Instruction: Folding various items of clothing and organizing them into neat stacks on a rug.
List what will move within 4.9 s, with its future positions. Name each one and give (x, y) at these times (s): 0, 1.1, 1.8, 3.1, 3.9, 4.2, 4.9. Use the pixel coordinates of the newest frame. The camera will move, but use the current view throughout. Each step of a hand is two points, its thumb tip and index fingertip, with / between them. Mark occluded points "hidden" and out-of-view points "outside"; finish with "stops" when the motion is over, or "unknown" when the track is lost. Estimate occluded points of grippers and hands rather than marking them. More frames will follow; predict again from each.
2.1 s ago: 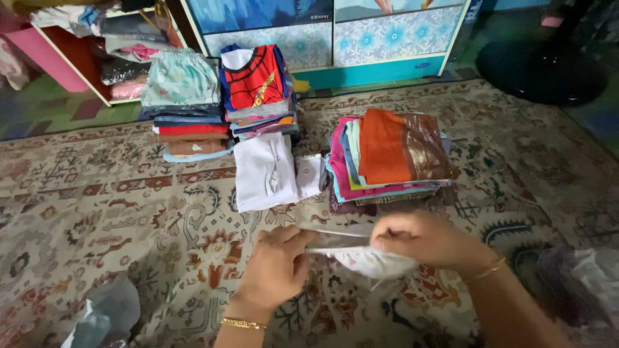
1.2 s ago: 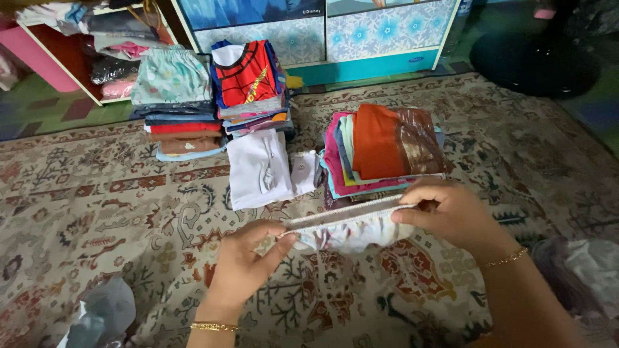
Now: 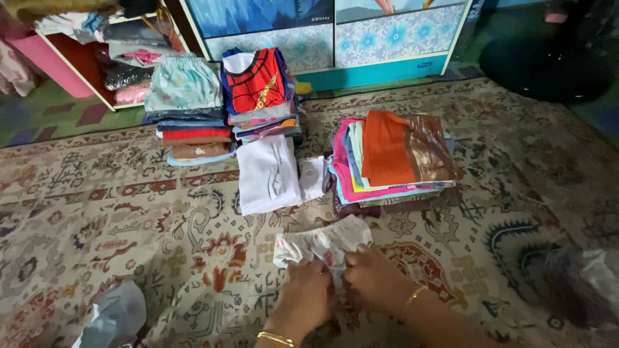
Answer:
white patterned underwear: (324, 246) (331, 258) (334, 262) (341, 266) (338, 246) (356, 224) outside
left hand: (329, 286)/(327, 280) (304, 272)/(302, 252) (286, 276)/(277, 271) (326, 266)/(310, 262) (323, 254)/(314, 243) (330, 229)/(324, 220) (559, 174)/(525, 160)
right hand: (355, 288)/(355, 283) (312, 299)/(324, 261) (304, 303)/(308, 269) (353, 253)/(361, 238) (348, 239)/(353, 225) (369, 215)/(361, 204) outside

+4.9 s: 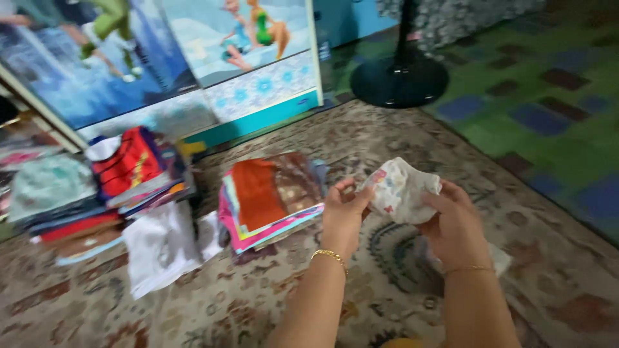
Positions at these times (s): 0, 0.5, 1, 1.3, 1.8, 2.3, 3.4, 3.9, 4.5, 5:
white patterned underwear: (401, 190) (490, 238) (465, 237) (439, 234) (493, 255) hidden hidden hidden hidden hidden
left hand: (371, 188)/(355, 180) (456, 214)/(450, 214) (441, 231)/(436, 224) (432, 253)/(431, 236) (380, 246)/(370, 220) (226, 298)/(213, 273) outside outside outside outside
right hand: (429, 188)/(433, 176) (513, 245)/(516, 249) (479, 219)/(491, 205) (438, 235)/(448, 223) (401, 217)/(420, 194) (261, 276)/(278, 239) outside outside outside outside

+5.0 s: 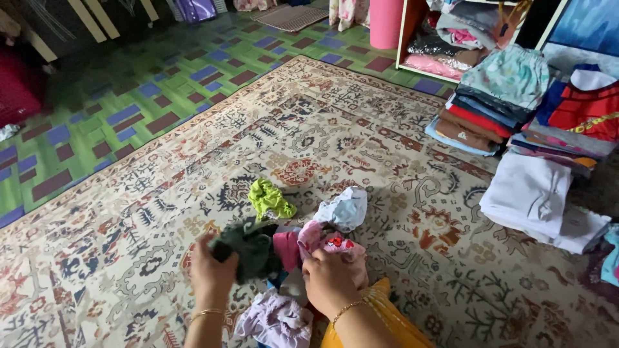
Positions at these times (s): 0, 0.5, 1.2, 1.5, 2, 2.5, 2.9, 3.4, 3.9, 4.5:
green underwear with orange logo: (250, 251) (258, 226) (251, 226) (258, 228) (262, 231) (354, 231) (554, 247) (525, 297) (540, 305) outside
dark brown underwear: (221, 251) (217, 221) (211, 228) (214, 229) (217, 229) (341, 230) (510, 227) (460, 266) (453, 270) (453, 270)
light pink garment: (315, 238) (325, 241) (297, 246) (302, 250) (300, 237) (278, 231) (278, 231) (278, 231) (278, 231) hidden
left hand: (235, 255)/(213, 237) (233, 224)/(213, 204) (227, 229)/(205, 206) (230, 230)/(209, 208) (235, 231)/(215, 206) (356, 243)/(345, 207) (538, 242)/(535, 207) (482, 302)/(482, 254) (511, 325)/(511, 320) outside
right hand: (306, 276)/(307, 273) (300, 325)/(298, 254) (309, 292)/(273, 263) (296, 283)/(295, 276) (313, 265)/(310, 241) (337, 256)/(349, 231) (498, 266)/(537, 231) (501, 339)/(515, 304) (549, 346)/(551, 341) outside

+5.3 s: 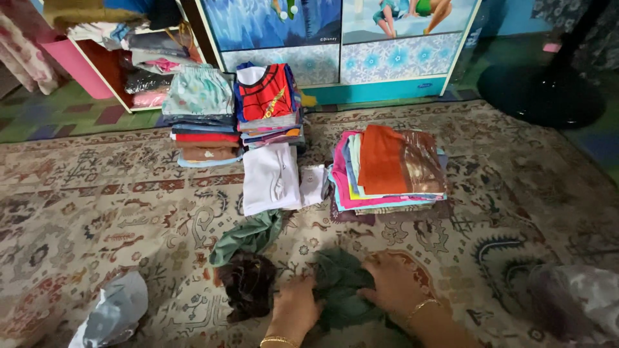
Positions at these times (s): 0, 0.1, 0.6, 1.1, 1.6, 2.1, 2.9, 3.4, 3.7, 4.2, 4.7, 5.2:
green underwear with orange logo: (340, 287) (342, 290) (366, 292) (361, 257) (355, 247) (361, 225) (358, 276) (360, 280) (357, 220) (341, 263) (343, 259) (345, 259)
left hand: (321, 302)/(312, 283) (327, 300)/(318, 292) (335, 256)/(329, 237) (340, 245)/(339, 237) (315, 244)/(311, 238) (316, 249)/(329, 236) (336, 269)/(309, 267) (319, 255)/(313, 264) (316, 227)/(309, 212) (315, 293)/(312, 289) (330, 285)/(336, 268) (354, 290)/(342, 262)
right hand: (358, 289)/(362, 262) (371, 290)/(374, 274) (378, 259)/(377, 256) (390, 235)/(387, 217) (390, 237)/(387, 237) (402, 229)/(403, 231) (389, 276)/(386, 275) (402, 250)/(413, 259) (393, 218)/(394, 206) (382, 297)/(385, 290) (369, 257)/(365, 250) (371, 250)/(372, 235)

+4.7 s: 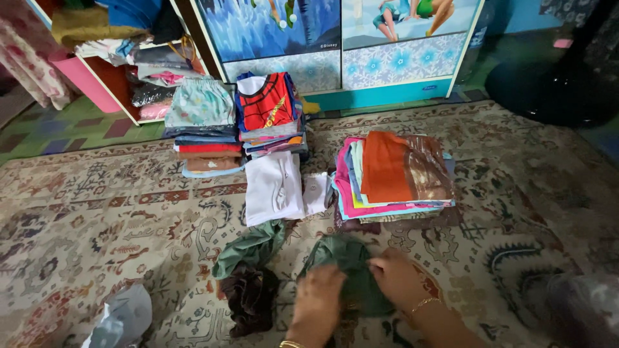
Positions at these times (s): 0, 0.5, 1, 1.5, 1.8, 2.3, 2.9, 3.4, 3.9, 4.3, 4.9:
green underwear with orange logo: (346, 271) (347, 271) (344, 275) (352, 305) (353, 285) (346, 279) (344, 281) (342, 284) (346, 287) (352, 273) (347, 287)
left hand: (332, 298)/(339, 280) (357, 304)/(345, 274) (313, 314)/(318, 302) (320, 342)/(315, 333) (312, 291)/(316, 277) (320, 274)/(310, 246) (328, 287)/(299, 258) (338, 277)/(329, 266) (342, 260)/(330, 261) (322, 246)/(339, 255) (327, 277)/(315, 266)
right hand: (373, 269)/(369, 261) (375, 261)/(376, 245) (387, 307)/(382, 301) (400, 325)/(408, 322) (395, 293)/(390, 289) (370, 265)/(372, 242) (342, 291)/(349, 256) (363, 275)/(369, 265) (348, 279)/(339, 265) (360, 267)/(352, 241) (361, 287)/(363, 271)

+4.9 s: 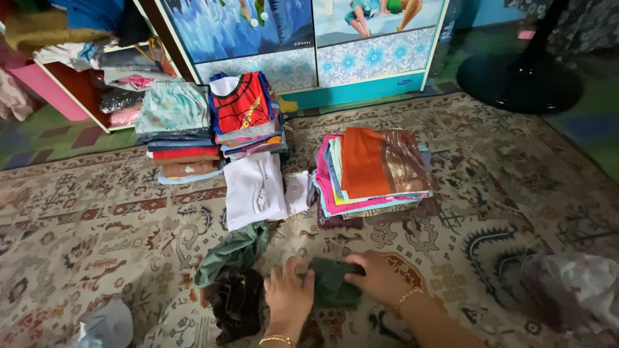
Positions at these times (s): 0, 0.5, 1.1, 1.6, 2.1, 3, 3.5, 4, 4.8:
green underwear with orange logo: (334, 282) (322, 277) (331, 282) (345, 287) (469, 236) (470, 245) (475, 256) stops
dark brown underwear: (235, 303) (235, 303) (235, 303) (235, 303) (235, 303) (235, 303) (235, 303) (254, 277) (338, 281)
left hand: (313, 273)/(300, 263) (317, 272)/(299, 263) (308, 280)/(294, 279) (319, 264)/(319, 264) (326, 263)/(328, 266) (470, 264)/(453, 252) (438, 249)/(420, 234) (271, 276)/(262, 265) (305, 270)/(303, 258)
right hand: (347, 281)/(349, 264) (331, 261)/(334, 239) (341, 256)/(359, 234) (345, 264)/(346, 253) (484, 218)/(479, 220) (470, 241)/(482, 233) (464, 224)/(477, 227) (323, 258)/(328, 237) (334, 262)/(333, 240)

